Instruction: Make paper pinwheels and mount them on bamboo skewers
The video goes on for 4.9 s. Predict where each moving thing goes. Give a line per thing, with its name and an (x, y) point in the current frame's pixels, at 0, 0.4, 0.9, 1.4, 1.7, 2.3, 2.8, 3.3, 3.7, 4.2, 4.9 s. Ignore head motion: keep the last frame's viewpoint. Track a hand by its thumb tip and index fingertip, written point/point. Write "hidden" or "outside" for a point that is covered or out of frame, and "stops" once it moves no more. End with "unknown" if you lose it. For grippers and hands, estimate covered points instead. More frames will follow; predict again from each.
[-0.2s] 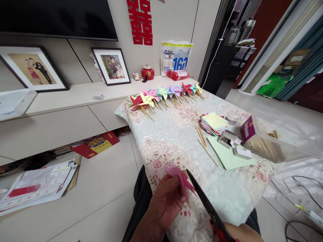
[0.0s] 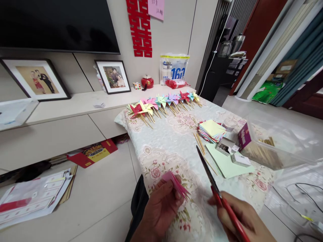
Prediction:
red-handled scissors: (218, 194) (176, 145) (171, 137) stops
pink paper square: (175, 184) (173, 162) (185, 131) (189, 136) (191, 136) (191, 136) (188, 137) (186, 136) (187, 137) (187, 138) (189, 139)
left hand: (173, 182)/(172, 181) (173, 161)/(170, 164) (187, 129)/(183, 131) (192, 135)/(190, 135) (193, 135)/(189, 128) (191, 133)/(189, 131) (188, 134)/(184, 134) (188, 135)/(184, 131) (188, 134)/(188, 132) (187, 133)/(188, 132) (191, 135)/(191, 138)
right hand: (209, 199)/(210, 208) (178, 152)/(181, 153) (194, 132)/(190, 137) (192, 134)/(192, 133) (195, 133)/(192, 132) (194, 134)/(190, 129) (197, 130)/(188, 130) (195, 132)/(187, 130) (195, 131)/(189, 131) (191, 135)/(189, 135) (192, 135)/(194, 141)

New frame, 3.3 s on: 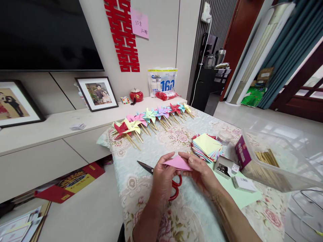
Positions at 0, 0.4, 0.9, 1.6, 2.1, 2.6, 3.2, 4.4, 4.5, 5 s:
pink paper square: (178, 163) (178, 165) (179, 165) (181, 168) (180, 171) (182, 174) (178, 166) (177, 155) (175, 157) (173, 158)
left hand: (179, 163)/(174, 155) (179, 161)/(179, 157) (178, 159)/(179, 158) (182, 164)/(183, 165) (184, 166)/(187, 165) (186, 169)/(185, 164) (180, 162)/(177, 158) (178, 159)/(177, 155) (177, 159)/(176, 155) (173, 158)/(171, 153)
right hand: (187, 159)/(179, 154) (187, 157)/(180, 156) (183, 164)/(181, 160) (184, 163)/(187, 169) (183, 167)/(188, 172) (184, 167)/(186, 169) (188, 160)/(185, 164) (183, 161)/(181, 158) (187, 158)/(185, 160) (179, 170)/(177, 172)

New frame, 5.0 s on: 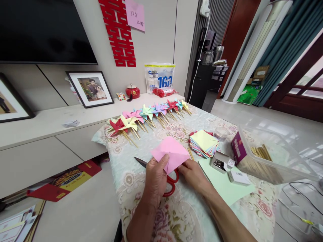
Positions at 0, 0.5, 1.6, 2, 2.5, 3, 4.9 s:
red-handled scissors: (151, 169) (145, 173) stops
pink paper square: (171, 154) (177, 160) (179, 152) (175, 155) (170, 155) (169, 155) (174, 154)
left hand: (171, 153)/(168, 149) (177, 159)/(177, 156) (177, 157)/(176, 151) (178, 156)/(177, 152) (174, 154)/(171, 152) (174, 154)/(170, 151) (177, 160)/(176, 167)
right hand: (176, 166)/(175, 167) (195, 144)/(187, 150) (185, 153)/(187, 148) (179, 157)/(181, 151) (193, 153)/(191, 150) (177, 166)/(171, 167) (178, 161)/(180, 167)

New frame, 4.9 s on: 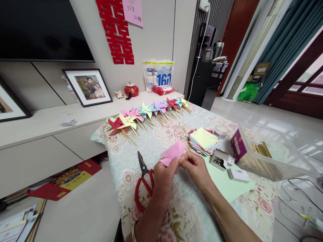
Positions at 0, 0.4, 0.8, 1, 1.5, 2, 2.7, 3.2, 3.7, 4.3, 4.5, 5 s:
pink paper square: (173, 153) (173, 154) (179, 161) (180, 163) (182, 165) (182, 160) (176, 159) (169, 156) (170, 157) (172, 157) (174, 158) (175, 159)
left hand: (177, 158)/(175, 166) (175, 157)/(173, 165) (180, 162)/(175, 168) (182, 163)/(177, 170) (182, 164)/(181, 165) (185, 163)/(182, 155) (179, 161)/(177, 155) (171, 156)/(168, 153) (173, 157)/(171, 153) (176, 161)/(176, 158) (178, 162)/(178, 159) (179, 163)/(178, 158)
right hand: (177, 159)/(180, 165) (186, 153)/(187, 157) (186, 158)/(184, 142) (183, 162)/(181, 143) (183, 165)/(181, 146) (183, 160)/(182, 150) (189, 151)/(192, 142) (186, 158)/(182, 158) (181, 164)/(176, 163) (180, 166)/(181, 171) (180, 166)/(182, 170) (182, 167)/(183, 170)

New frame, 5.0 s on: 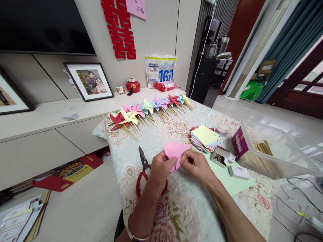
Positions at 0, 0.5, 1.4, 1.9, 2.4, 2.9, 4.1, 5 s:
pink paper square: (176, 155) (176, 155) (178, 154) (182, 161) (184, 164) (186, 157) (181, 155) (172, 152)
right hand: (183, 162)/(184, 166) (183, 163)/(184, 166) (185, 154)/(187, 159) (184, 161)/(180, 144) (186, 166)/(180, 156) (188, 159)/(186, 147) (186, 152)/(183, 144) (184, 156)/(181, 156)

